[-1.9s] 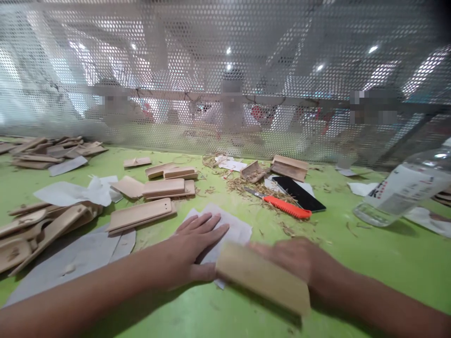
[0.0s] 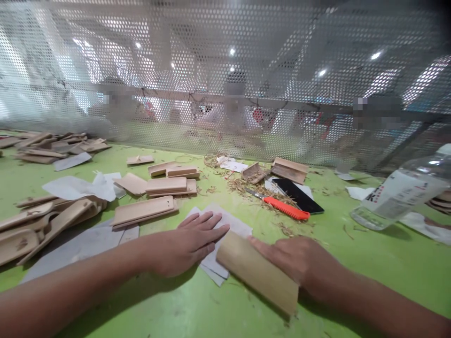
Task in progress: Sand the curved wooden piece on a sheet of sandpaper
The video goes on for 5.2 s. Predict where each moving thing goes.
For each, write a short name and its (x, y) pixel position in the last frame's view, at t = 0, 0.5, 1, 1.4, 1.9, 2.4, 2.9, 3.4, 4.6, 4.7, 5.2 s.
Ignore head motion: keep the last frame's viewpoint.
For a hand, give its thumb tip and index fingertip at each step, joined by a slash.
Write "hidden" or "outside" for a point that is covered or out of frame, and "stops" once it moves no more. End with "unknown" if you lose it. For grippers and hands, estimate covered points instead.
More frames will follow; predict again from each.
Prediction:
curved wooden piece: (257, 273) (251, 299) (247, 305) (275, 228) (271, 232) (260, 256) (264, 247) (282, 225) (267, 262) (265, 259) (265, 225)
left hand: (217, 244)/(232, 226) (211, 242)/(235, 228) (211, 242)/(231, 227) (213, 241)/(232, 227) (225, 270)/(230, 227) (225, 269)/(228, 225) (224, 269)/(228, 226) (224, 269)/(230, 226) (232, 239)/(215, 253) (230, 238)/(214, 251) (222, 259)/(216, 216)
right hand: (273, 261)/(249, 242) (270, 273)/(245, 252) (269, 287)/(243, 262) (274, 229)/(287, 259) (265, 234)/(271, 256) (267, 279)/(240, 239) (268, 267)/(247, 237) (282, 228)/(313, 269) (311, 308)/(243, 261) (336, 305)/(248, 248) (267, 241)/(260, 204)

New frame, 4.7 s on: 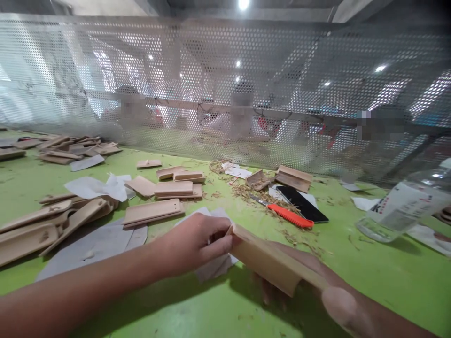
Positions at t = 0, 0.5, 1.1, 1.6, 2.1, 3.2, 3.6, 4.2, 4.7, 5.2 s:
curved wooden piece: (269, 261) (269, 230) (260, 256) (254, 238) (251, 245) (248, 239) (249, 244) (251, 235) (254, 243) (253, 244)
folded pale sandpaper sheet: (208, 243) (214, 244) (222, 280) (218, 284) stops
left hand: (236, 239)/(220, 251) (226, 261)/(221, 220) (229, 298)/(224, 227) (228, 300)/(226, 225) (233, 292)/(223, 223) (234, 296)/(225, 224) (234, 295)/(224, 224) (234, 296)/(223, 225) (234, 297)/(223, 225) (232, 300)/(224, 226)
right hand: (336, 303)/(252, 252) (270, 245)/(264, 210) (264, 270)/(250, 237) (246, 248)/(251, 215) (245, 251)/(247, 229) (238, 240)/(245, 222) (237, 240)/(247, 218) (241, 243)/(242, 217) (246, 248)/(248, 221) (245, 248)/(247, 218)

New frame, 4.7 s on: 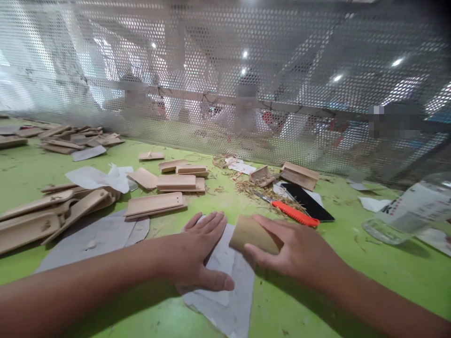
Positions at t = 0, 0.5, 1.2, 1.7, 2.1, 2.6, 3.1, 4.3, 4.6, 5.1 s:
curved wooden piece: (257, 238) (256, 240) (262, 238) (263, 245) (255, 251) (257, 247) (260, 254) (259, 263) (262, 271) (271, 257)
left hand: (236, 291)/(225, 219) (234, 294)/(226, 221) (234, 305)/(227, 224) (234, 309)/(231, 227) (237, 309)/(231, 227) (242, 303)/(232, 225) (245, 305)/(231, 224) (234, 321)/(229, 224) (232, 321)/(230, 226) (238, 329)/(236, 223)
right hand: (249, 243)/(251, 216) (248, 243)/(250, 214) (254, 245)/(250, 222) (257, 254)/(250, 226) (253, 257)/(250, 238) (243, 262)/(267, 253) (252, 271)/(269, 260) (253, 281)/(264, 266) (259, 293)/(270, 276) (264, 285)/(257, 267)

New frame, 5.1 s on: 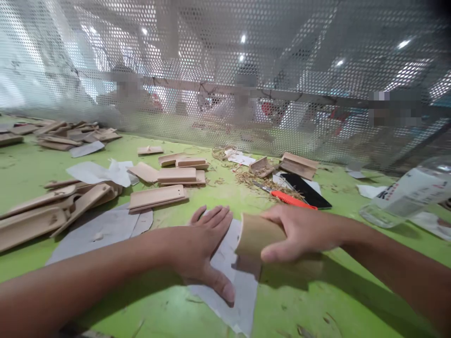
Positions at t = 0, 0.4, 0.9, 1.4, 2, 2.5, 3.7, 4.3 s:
curved wooden piece: (271, 243) (263, 249) (268, 263) (275, 213) (261, 233) (256, 225) (249, 234) (259, 234)
left hand: (241, 307)/(237, 214) (234, 227)/(229, 235) (257, 238)/(219, 257) (239, 217)/(230, 212) (242, 267)/(234, 212) (239, 269)/(231, 212) (237, 268)/(221, 205) (238, 263)/(221, 203)
right hand: (264, 268)/(258, 253) (250, 224)/(242, 260) (266, 227)/(250, 273) (283, 219)/(261, 203) (256, 238)/(256, 215) (243, 236)/(247, 207) (236, 248)/(245, 221) (257, 217)/(259, 202)

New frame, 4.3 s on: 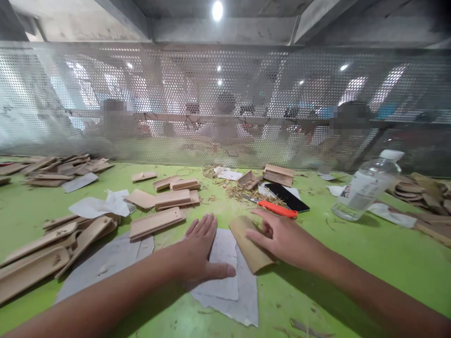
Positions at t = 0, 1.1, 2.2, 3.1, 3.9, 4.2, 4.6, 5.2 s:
curved wooden piece: (252, 243) (273, 221) (264, 232) (258, 245) (253, 229) (250, 242) (249, 240) (244, 222)
folded pale sandpaper sheet: (223, 276) (223, 276) (223, 276) (216, 255) stops
left hand: (237, 273)/(216, 219) (238, 272)/(216, 219) (237, 272)/(216, 220) (236, 284)/(226, 228) (236, 282)/(224, 227) (236, 283)/(222, 225) (237, 280)/(223, 226) (234, 288)/(222, 226)
right hand: (248, 228)/(249, 213) (282, 208)/(250, 214) (252, 239)/(252, 211) (250, 257)/(248, 230) (244, 238)/(244, 216) (243, 255)/(239, 232) (240, 253)/(236, 228) (236, 228)/(239, 209)

